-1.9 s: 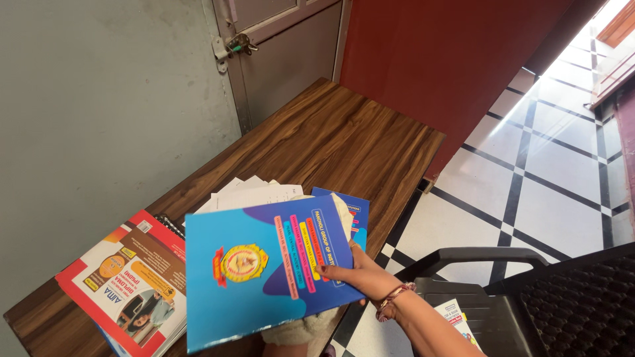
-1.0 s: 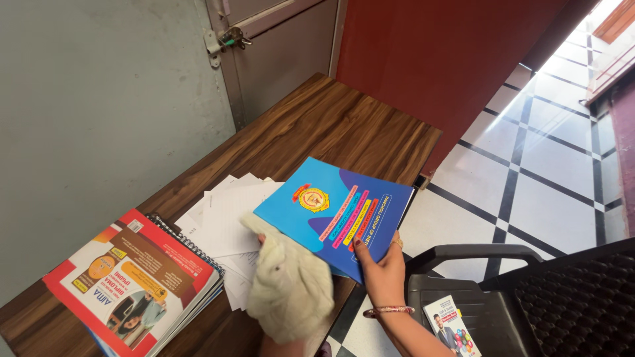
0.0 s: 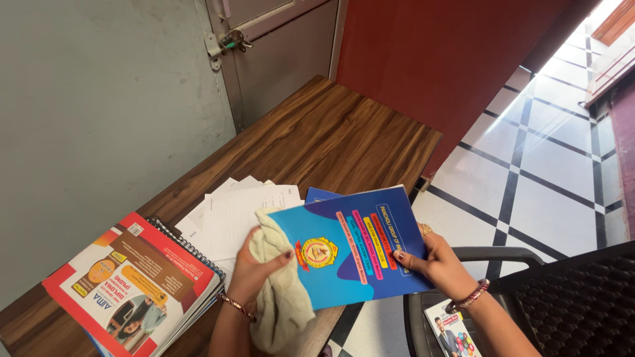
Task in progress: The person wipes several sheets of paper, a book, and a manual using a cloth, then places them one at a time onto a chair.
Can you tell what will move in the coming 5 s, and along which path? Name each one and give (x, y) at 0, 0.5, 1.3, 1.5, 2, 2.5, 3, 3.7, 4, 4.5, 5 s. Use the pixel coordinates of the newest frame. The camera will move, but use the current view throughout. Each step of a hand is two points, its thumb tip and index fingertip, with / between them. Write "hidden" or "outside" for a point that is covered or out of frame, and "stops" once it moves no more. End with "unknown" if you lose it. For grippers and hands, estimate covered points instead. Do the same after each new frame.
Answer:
blue booklet with gold emblem: (345, 248) (358, 266) (306, 241) (314, 241) stops
cream wiping cloth: (280, 290) (296, 242) (355, 282) (368, 300) (442, 331) (441, 303) (438, 301) (460, 339) (497, 308) (462, 268) (439, 246)
white question bank book: (452, 330) (452, 330) (452, 330) (452, 330) (452, 330) (459, 327) (458, 330) (483, 333) (459, 302) (433, 253) (427, 238)
left hand: (289, 253)/(275, 225) (304, 251)/(327, 220) (356, 267)/(347, 242) (369, 281)/(360, 258) (448, 324)/(449, 302) (445, 311)/(457, 298) (435, 309)/(448, 297) (459, 331)/(444, 305) (503, 334)/(496, 296) (473, 306)/(482, 268) (440, 282)/(455, 237)
right hand: (398, 255)/(394, 235) (391, 260)/(399, 251) (347, 274)/(348, 267) (360, 278)/(355, 279) (453, 330)/(447, 328) (465, 353)/outside (469, 353)/outside (494, 335)/(492, 325) (492, 328)/(482, 317) (481, 283)/(461, 274) (483, 254)/(463, 247)

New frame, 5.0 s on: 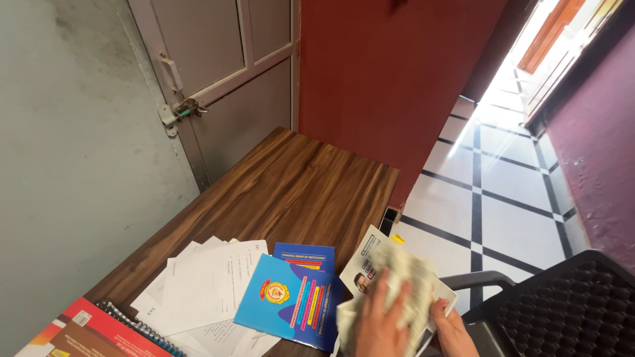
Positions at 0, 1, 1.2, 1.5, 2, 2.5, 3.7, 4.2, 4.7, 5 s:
cream wiping cloth: (395, 293) (341, 268) (381, 286) (367, 276) (332, 275) (399, 242) (309, 281) (315, 283) (332, 306) (353, 293)
white question bank book: (389, 283) (395, 292) (383, 271) (412, 292) (404, 268) (363, 277) (391, 287) (396, 304) (426, 262) (401, 257)
left hand: (402, 329)/(407, 283) (359, 285)/(349, 243) (398, 317)/(393, 264) (384, 287)/(375, 244) (302, 264)/(306, 254) (332, 288)/(367, 278) (294, 255)/(328, 239) (326, 280)/(331, 257) (335, 281)/(338, 260) (341, 260)/(348, 249)
right hand: (440, 293)/(424, 286) (426, 292)/(415, 283) (427, 290)/(413, 278) (435, 291)/(422, 270) (463, 283)/(445, 263) (399, 280)/(413, 254) (431, 285)/(424, 259) (436, 287)/(421, 263) (467, 264)/(468, 239) (436, 277)/(453, 254)

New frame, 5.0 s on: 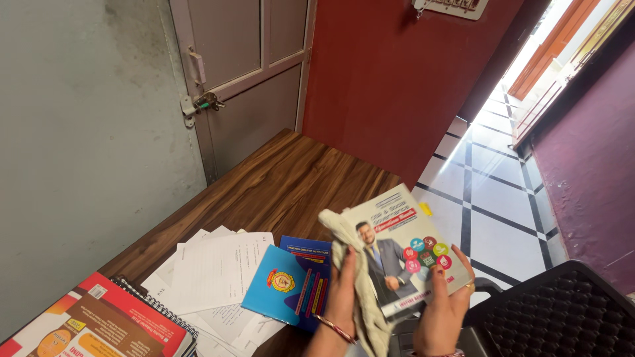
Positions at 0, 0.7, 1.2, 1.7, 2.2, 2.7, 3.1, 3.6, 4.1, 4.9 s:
cream wiping cloth: (359, 283) (330, 278) (348, 288) (349, 280) (317, 279) (345, 282) (330, 272) (341, 267) (339, 268) (320, 267)
white question bank book: (403, 254) (380, 256) (407, 248) (412, 229) (389, 256) (390, 248) (406, 239) (389, 246) (386, 252) (397, 250)
left hand: (351, 251)/(355, 243) (343, 256)/(342, 239) (347, 261)/(351, 245) (356, 260)/(351, 245) (327, 251)/(331, 238) (335, 248)/(337, 235) (310, 245)/(325, 232) (336, 238)/(315, 222) (337, 243)/(315, 232) (330, 247)/(329, 230)
right hand: (439, 268)/(453, 250) (475, 247)/(432, 236) (417, 241)/(416, 236) (412, 247)/(419, 238) (465, 245)/(420, 257) (428, 251)/(417, 244) (437, 255)/(424, 249) (404, 268)/(430, 234) (407, 269)/(409, 253) (476, 235)/(421, 246)

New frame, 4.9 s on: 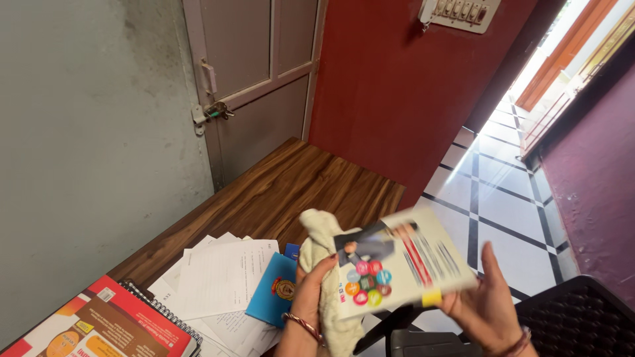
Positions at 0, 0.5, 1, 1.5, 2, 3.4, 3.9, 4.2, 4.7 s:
cream wiping cloth: (325, 278) (348, 295) (344, 275) (337, 271) (324, 288) (363, 252) (434, 273) (401, 291) (420, 309)
white question bank book: (402, 262) (414, 257) (409, 295) (406, 293) (383, 271) (414, 268) (440, 271) (486, 255) (433, 257)
left hand: (335, 258)/(334, 241) (357, 291)/(346, 262) (360, 270)/(346, 245) (351, 268)/(341, 246) (324, 269)/(310, 256) (362, 276)/(368, 231) (426, 301)/(437, 258) (388, 269)/(376, 249) (411, 282)/(399, 259)
right hand: (481, 248)/(425, 258) (430, 262)/(447, 238) (423, 288)/(422, 253) (411, 283)/(413, 240) (455, 275)/(418, 241) (435, 283)/(416, 253) (468, 287)/(466, 266) (521, 267)/(551, 253) (460, 272)/(492, 264)

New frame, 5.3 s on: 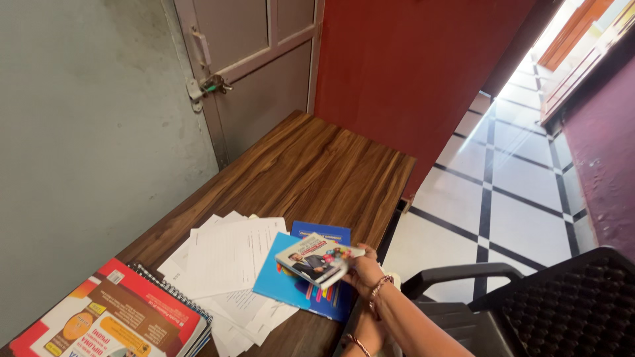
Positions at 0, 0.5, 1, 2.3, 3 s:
cream wiping cloth: (389, 293) (385, 341) (439, 349) (450, 323) (452, 330)
white question bank book: (319, 260) (312, 282) stops
left hand: (397, 317)/(381, 292) (385, 313)/(376, 283) (448, 334)/(435, 307) (447, 326)/(445, 309) (424, 326)/(420, 308)
right hand: (349, 257)/(359, 243) (395, 303)/(395, 283) (447, 353)/(441, 349) (441, 324)/(434, 319) (452, 330)/(446, 316)

